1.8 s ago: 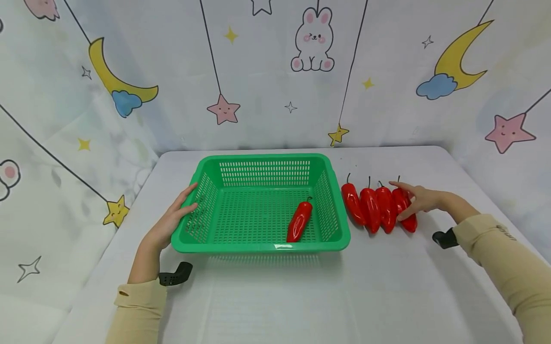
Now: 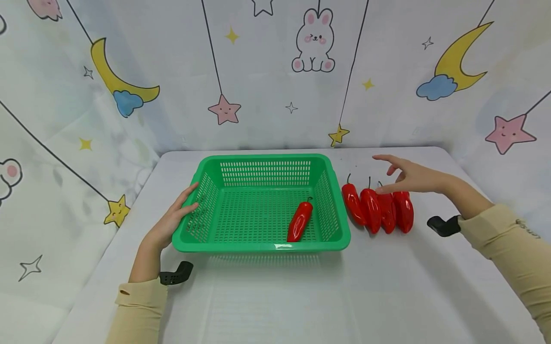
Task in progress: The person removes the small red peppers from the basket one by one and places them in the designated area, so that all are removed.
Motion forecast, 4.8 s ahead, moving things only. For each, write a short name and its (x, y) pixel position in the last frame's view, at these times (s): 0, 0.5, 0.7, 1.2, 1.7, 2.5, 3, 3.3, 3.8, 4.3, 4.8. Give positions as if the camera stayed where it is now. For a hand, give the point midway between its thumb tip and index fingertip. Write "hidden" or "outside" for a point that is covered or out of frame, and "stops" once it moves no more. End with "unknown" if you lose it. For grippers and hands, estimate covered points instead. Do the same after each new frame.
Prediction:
right hand: (379, 174) (365, 168) (358, 166) (344, 164) (327, 165) (304, 172) (293, 182) (292, 191) (291, 199) (290, 208) (290, 213)

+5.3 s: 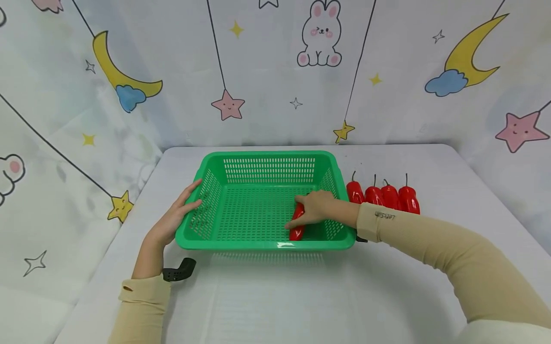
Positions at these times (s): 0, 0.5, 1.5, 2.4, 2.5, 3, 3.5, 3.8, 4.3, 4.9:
small red pepper: (297, 223) (299, 221) (299, 212) (314, 200) (316, 200) (336, 194) (361, 188) (374, 186) (392, 187) (410, 186)
right hand: (292, 212) (292, 216) (292, 209) (304, 194) (307, 192) (326, 187) (353, 183) (366, 183) (384, 183) (404, 180)

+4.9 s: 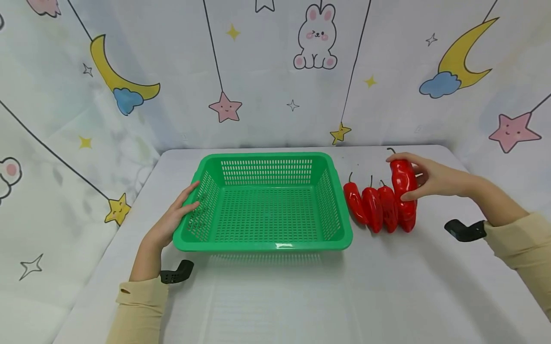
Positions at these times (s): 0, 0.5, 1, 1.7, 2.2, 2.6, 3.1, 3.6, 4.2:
small red pepper: (404, 186) (418, 188) (423, 193) (425, 202) (423, 208) (419, 212) stops
right hand: (399, 181) (414, 181) (421, 186) (420, 197) (417, 201) (413, 205) (412, 207) (410, 203) (420, 199)

